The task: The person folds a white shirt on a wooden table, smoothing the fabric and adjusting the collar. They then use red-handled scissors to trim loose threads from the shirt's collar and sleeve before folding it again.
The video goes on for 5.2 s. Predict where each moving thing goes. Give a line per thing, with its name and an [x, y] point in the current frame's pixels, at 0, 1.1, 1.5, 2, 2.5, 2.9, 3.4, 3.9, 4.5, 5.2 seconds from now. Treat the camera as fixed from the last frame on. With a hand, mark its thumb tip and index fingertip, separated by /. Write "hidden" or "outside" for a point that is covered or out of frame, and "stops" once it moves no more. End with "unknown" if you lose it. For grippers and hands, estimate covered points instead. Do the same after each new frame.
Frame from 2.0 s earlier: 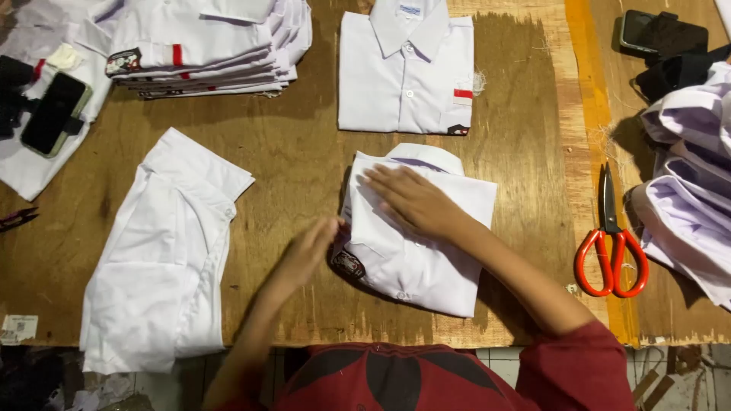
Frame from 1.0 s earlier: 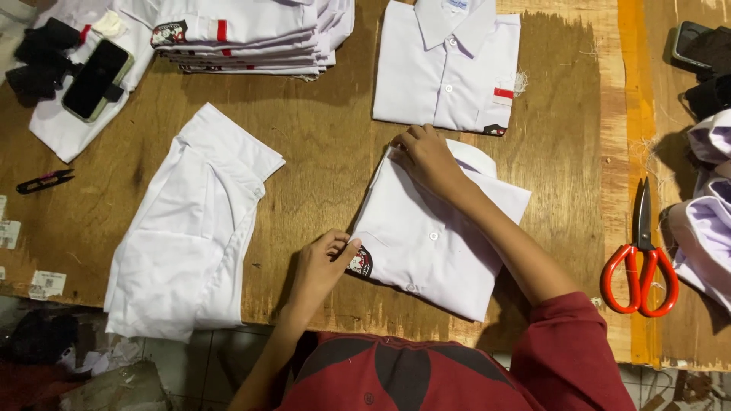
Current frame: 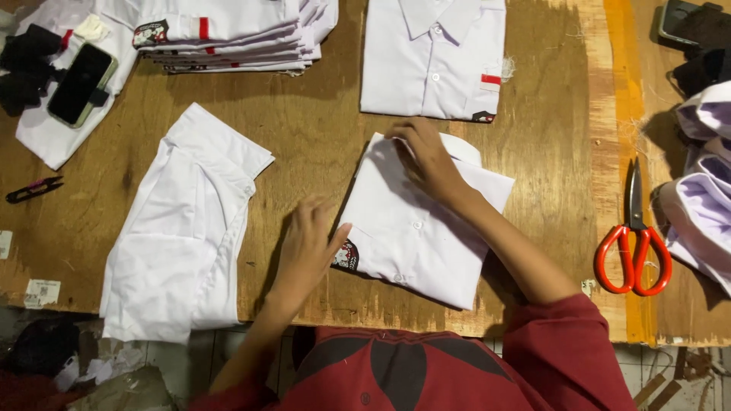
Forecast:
left hand: [349, 223]/[334, 206] [419, 216]/[422, 174] [420, 216]/[421, 175] [417, 215]/[419, 176] [406, 192]/[409, 156] [368, 167]/[357, 159] [366, 164]/[364, 155] [375, 175]/[373, 167] [372, 175]/[356, 170] [412, 187]/[419, 150]
right hand: [392, 143]/[386, 135] [423, 227]/[438, 190] [418, 280]/[414, 257] [472, 281]/[476, 293] [454, 198]/[460, 164] [495, 172]/[503, 168] [515, 176]/[522, 173] [496, 171]/[513, 165] [502, 162]/[506, 158] [433, 193]/[437, 159]

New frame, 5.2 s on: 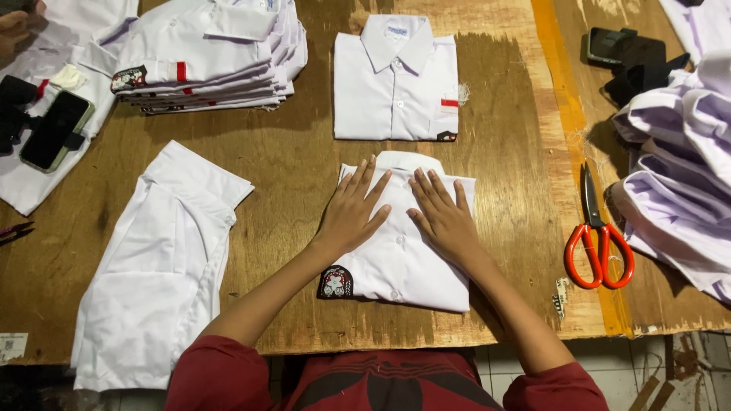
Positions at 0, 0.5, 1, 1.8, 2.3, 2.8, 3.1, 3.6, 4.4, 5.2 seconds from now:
white collared shirt: [400, 233] [401, 235] [397, 237] [390, 219] [394, 223] [396, 226] stops
left hand: [388, 206]/[391, 171] [354, 204]/[335, 187] [352, 202]/[355, 172] [414, 207]/[419, 187] [388, 242]/[403, 230] [342, 168]/[342, 171] [334, 166]/[337, 164] [337, 164]/[336, 169] [345, 185]/[338, 181] [335, 173]/[331, 185]
right hand: [408, 210]/[410, 179] [416, 209]/[409, 187] [407, 216]/[408, 197] [450, 158]/[405, 166] [443, 205]/[452, 189] [427, 162]/[433, 149] [442, 165]/[443, 167] [451, 172]/[458, 165] [429, 175]/[435, 166] [434, 167]/[443, 155]

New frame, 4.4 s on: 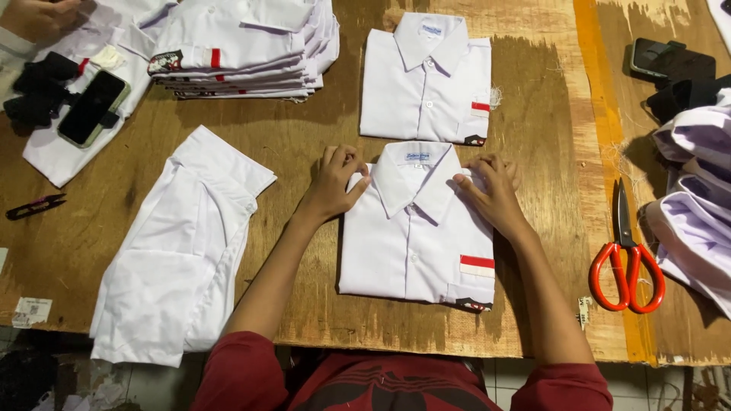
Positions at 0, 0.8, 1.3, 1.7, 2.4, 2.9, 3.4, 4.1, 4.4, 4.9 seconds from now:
left hand: [369, 181]/[362, 176] [360, 168]/[355, 180] [364, 162]/[360, 164] [354, 157]/[356, 155] [351, 167]/[347, 153] [359, 184]/[349, 195] [351, 196]/[344, 207] [343, 280]/[341, 267] [345, 281]/[340, 270] [394, 261]/[401, 241]
right hand: [456, 178]/[462, 169] [461, 169]/[471, 158] [456, 168]/[464, 153] [474, 173]/[476, 164] [489, 178]/[495, 180] [490, 189]/[495, 189] [496, 216]/[498, 209] [481, 307]/[503, 270] [482, 303]/[501, 272] [435, 275]/[442, 246]

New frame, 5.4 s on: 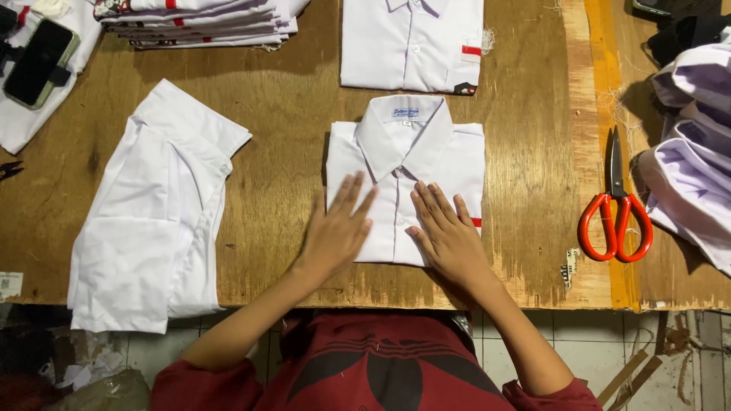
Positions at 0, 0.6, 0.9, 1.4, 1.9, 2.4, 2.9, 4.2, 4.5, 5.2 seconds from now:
left hand: [369, 222]/[376, 188] [392, 218]/[399, 181] [397, 199]/[402, 159] [391, 157]/[387, 115] [383, 113]/[381, 115] [380, 103]/[388, 103] [384, 105]/[390, 104] [386, 105]/[387, 105] [395, 105]/[389, 105] [381, 120]/[376, 113]
right hand: [408, 230]/[411, 193] [409, 229]/[410, 193] [412, 208]/[409, 175] [401, 165]/[414, 127] [380, 141]/[392, 130] [382, 131]/[387, 133] [382, 131]/[389, 132] [442, 108]/[440, 111] [440, 111]/[444, 115] [441, 115]/[442, 113]

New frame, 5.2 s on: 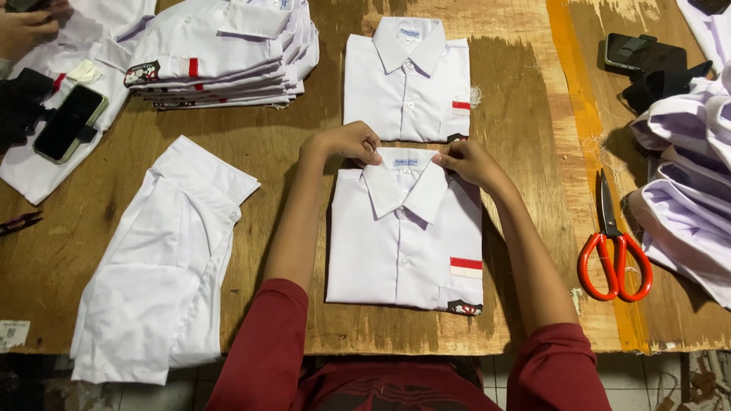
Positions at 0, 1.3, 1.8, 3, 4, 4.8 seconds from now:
white collared shirt: [404, 234] [404, 231] [404, 231] [415, 249] [423, 248] [423, 250]
left hand: [379, 167]/[374, 160] [388, 222]/[394, 186] [389, 221]/[394, 187] [339, 247]/[336, 252] [388, 240]/[392, 232] [407, 243]/[404, 240]
right hand: [435, 161]/[436, 160] [414, 233]/[414, 226] [405, 220]/[407, 216] [456, 200]/[464, 196] [413, 250]/[417, 246] [420, 249]/[426, 240]

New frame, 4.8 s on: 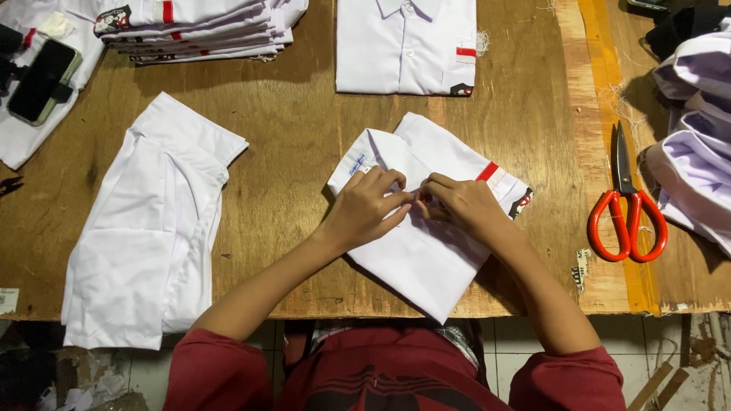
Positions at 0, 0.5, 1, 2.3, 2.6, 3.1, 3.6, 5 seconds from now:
white collared shirt: [425, 212] [422, 212] [422, 210] [399, 189] [392, 184] [390, 181] stops
red-handled scissors: [625, 194] [625, 194] [631, 195] [480, 176] [460, 160] [475, 170] [461, 170] [455, 174]
left hand: [408, 204]/[405, 201] [410, 202]/[404, 199] [413, 204]/[409, 203] [382, 166]/[373, 164] [374, 164]/[368, 164] [371, 167]/[363, 170] [372, 164]/[365, 168] [373, 163]/[366, 164]
right hand: [422, 212]/[428, 202] [452, 195]/[451, 186] [612, 216]/[640, 209] [483, 195]/[493, 161] [474, 169]/[472, 141] [487, 198]/[490, 152] [467, 193]/[474, 157] [467, 193]/[470, 163]

